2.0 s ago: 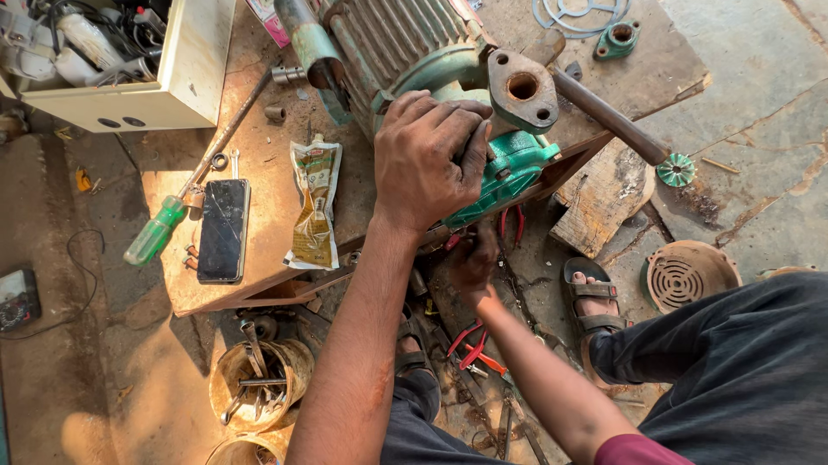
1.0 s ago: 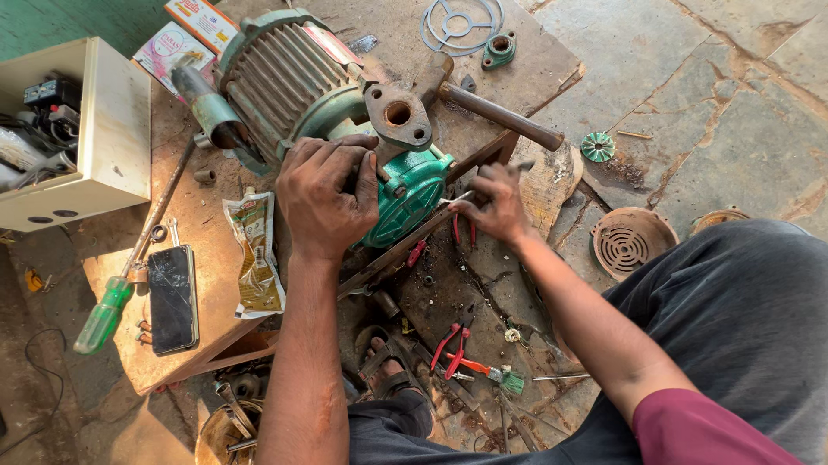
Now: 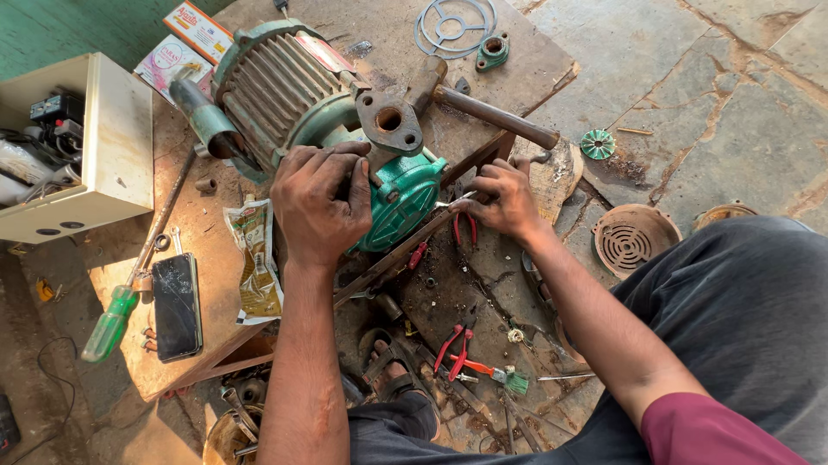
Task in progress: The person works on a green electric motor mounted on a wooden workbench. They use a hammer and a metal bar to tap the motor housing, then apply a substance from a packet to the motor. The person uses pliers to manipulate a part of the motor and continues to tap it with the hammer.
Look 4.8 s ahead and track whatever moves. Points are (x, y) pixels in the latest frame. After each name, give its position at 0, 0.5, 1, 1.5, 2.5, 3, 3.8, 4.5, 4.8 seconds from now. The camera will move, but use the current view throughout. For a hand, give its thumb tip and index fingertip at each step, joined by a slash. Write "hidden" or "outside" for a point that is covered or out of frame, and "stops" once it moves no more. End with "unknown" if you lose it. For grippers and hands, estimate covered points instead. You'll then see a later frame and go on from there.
green electric pump motor: (321, 124) (325, 123) (328, 129) (326, 120) (333, 107) (322, 116) (308, 125) stops
metal ring wrench: (474, 192) (442, 244) (491, 199) (488, 190) (474, 172) (444, 220) (432, 223) (412, 239) (372, 280)
left hand: (360, 160)/(364, 162) (366, 163)/(368, 162) (368, 165)/(371, 167) (367, 163)/(368, 166) (369, 160)/(368, 162) (360, 161)/(364, 162) (412, 217)/(371, 174) (400, 209)/(372, 178) (400, 210)/(372, 177)
right hand: (457, 210)/(469, 199) (456, 237)/(443, 257) (464, 211)/(477, 194) (462, 208)/(484, 190) (462, 206)/(474, 177) (445, 226)/(444, 220) (426, 208)/(447, 192) (433, 232)/(442, 234) (372, 299)/(373, 295)

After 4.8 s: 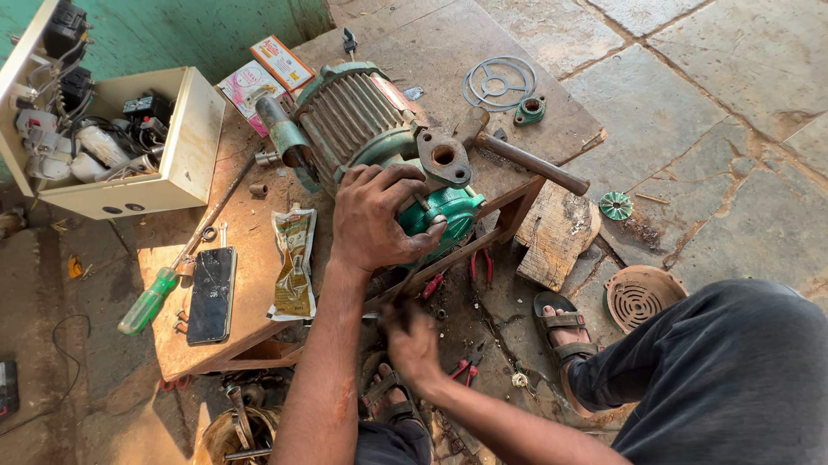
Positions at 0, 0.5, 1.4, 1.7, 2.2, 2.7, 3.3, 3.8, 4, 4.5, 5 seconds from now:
metal ring wrench: (404, 284) (435, 275) (490, 223) (456, 260) (428, 274) (491, 339) (518, 361) stops
hammer: (523, 158) (523, 158) (523, 158) (523, 158) (523, 158) (523, 158) (510, 151) (497, 317) (501, 311) (488, 338) (466, 307)
left hand: (439, 225)/(420, 193) (452, 239)/(424, 190) (447, 239)/(431, 198) (445, 239)/(432, 200) (435, 229)/(415, 193) (396, 179)/(398, 178) (392, 186)/(404, 184) stops
right hand: (391, 309)/(392, 307) (446, 280)/(433, 299) (510, 223)/(521, 210) (457, 268)/(442, 270) (429, 283)/(415, 270) (495, 333)/(512, 335) (517, 171)/(530, 167) (459, 307)/(451, 320) (459, 324)/(458, 318) (441, 339)/(450, 324) (432, 318)/(438, 319)

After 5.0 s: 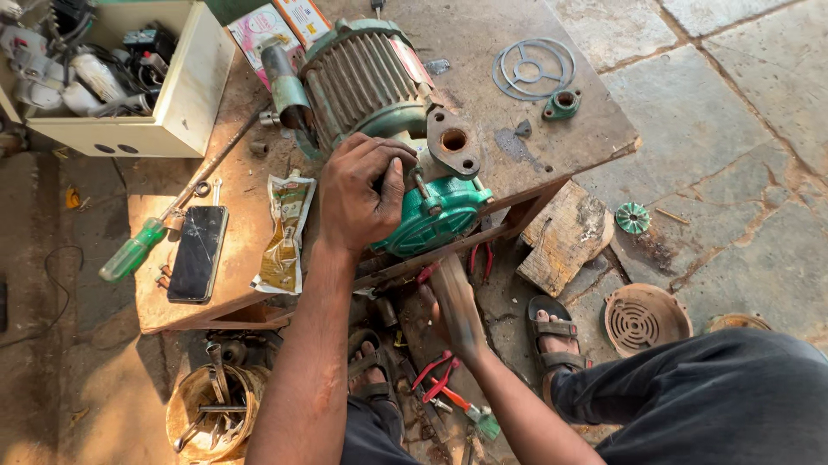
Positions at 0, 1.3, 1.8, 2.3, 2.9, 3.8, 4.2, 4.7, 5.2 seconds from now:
green electric pump motor: (384, 116) (407, 165) (393, 132) (386, 127) (382, 114) (385, 109) (382, 123) (390, 118) (399, 115)
metal ring wrench: (501, 368) (501, 368) (469, 335) (460, 344) (451, 310) (434, 294) (397, 328) (466, 288) (457, 259)
hammer: (455, 304) (502, 332) (491, 338) stops
left hand: (395, 162)/(408, 163) (397, 152)/(392, 167) (396, 163)/(409, 167) (399, 160)/(409, 165) (396, 153)/(408, 159) (395, 156)/(403, 162) (394, 158)/(402, 165) (398, 154)/(408, 160) (406, 158)/(415, 162)
right hand: (422, 303)/(429, 305) (485, 347)/(488, 341) (460, 343)/(470, 339) (433, 260)/(423, 287) (435, 251)/(429, 282) (402, 276)/(388, 286) (404, 291)/(381, 309) (459, 284)/(429, 294) (441, 273)/(430, 263)

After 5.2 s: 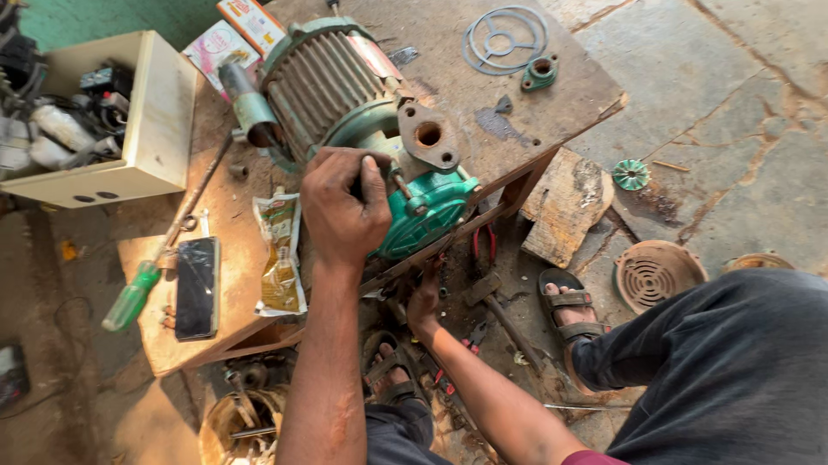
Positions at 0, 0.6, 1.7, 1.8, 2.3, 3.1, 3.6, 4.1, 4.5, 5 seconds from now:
metal ring wrench: (437, 258) (415, 273) (488, 221) (493, 211) (491, 210) (459, 233) (477, 249) (423, 266) (403, 270) (417, 281)
right hand: (439, 264)/(428, 255) (416, 272)/(408, 261) (496, 224)/(482, 240) (496, 218)/(491, 228) (503, 199)/(497, 219) (460, 248)/(440, 246) (459, 270)/(463, 262) (419, 267)/(418, 266) (404, 273)/(398, 277) (346, 351)/(353, 340)

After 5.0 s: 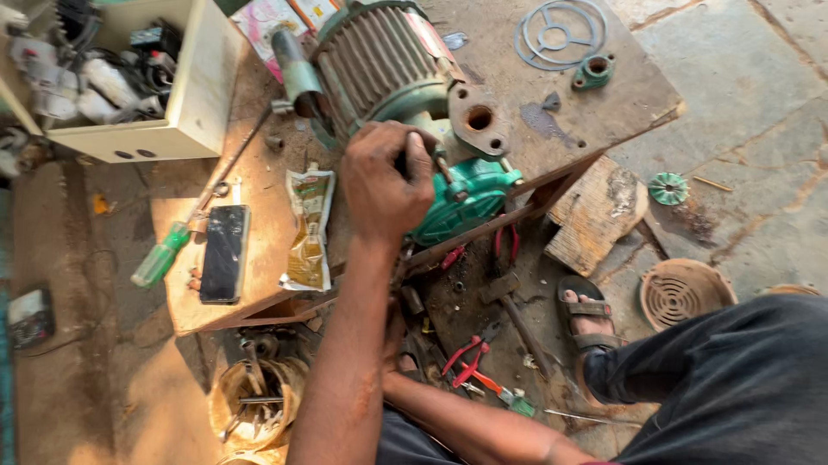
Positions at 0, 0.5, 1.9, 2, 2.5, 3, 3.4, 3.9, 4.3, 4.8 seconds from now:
green electric pump motor: (401, 98) (403, 98) (401, 98) (406, 107) (393, 116) (383, 103) (402, 99) (441, 102) (433, 107) (427, 110)
metal ring wrench: (440, 265) (448, 275) (435, 274) (448, 281) (516, 322) (525, 307) stops
left hand: (416, 140)/(427, 150) (415, 136)/(427, 142) (418, 137)/(427, 147) (419, 141)/(429, 149) (401, 147)/(404, 141) (363, 136)/(390, 139) (356, 124)/(394, 129) (528, 102)/(517, 82) (306, 76)/(280, 77) (299, 135)/(302, 118)
right hand: (363, 324)/(370, 315) (454, 277)/(452, 289) (438, 280)/(429, 270) (448, 274)/(437, 270) (515, 311)/(536, 311) (437, 122)/(458, 90) (455, 79)/(456, 61) outside (593, 36)/(585, 28) (535, 59)/(563, 21)

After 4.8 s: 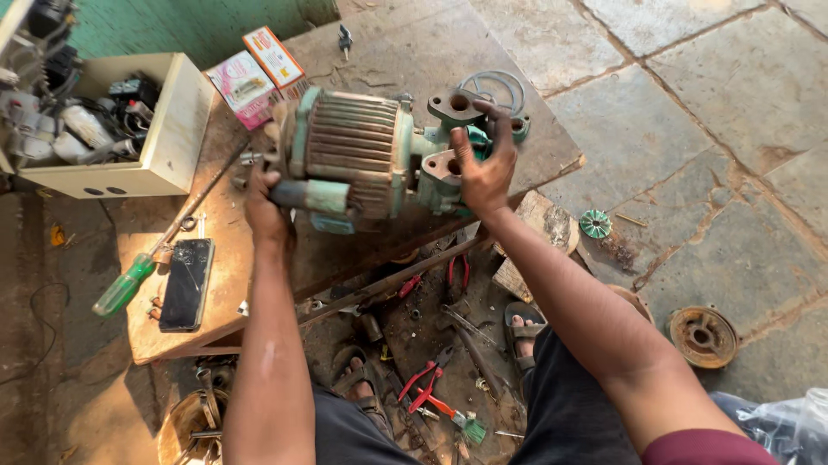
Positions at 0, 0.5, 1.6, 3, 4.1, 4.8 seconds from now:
green electric pump motor: (378, 158) (388, 163) (380, 159) (368, 166) (368, 153) (348, 156)
left hand: (270, 172)/(273, 158) (280, 182)/(275, 158) (273, 191)/(274, 174) (261, 195)/(261, 175) (340, 154)/(280, 137) (286, 162)/(273, 135)
right hand: (456, 126)/(477, 100) (476, 105)/(477, 87) (465, 107)/(469, 82) (472, 108)/(479, 81) (485, 109)/(470, 123) (500, 215)/(484, 208)

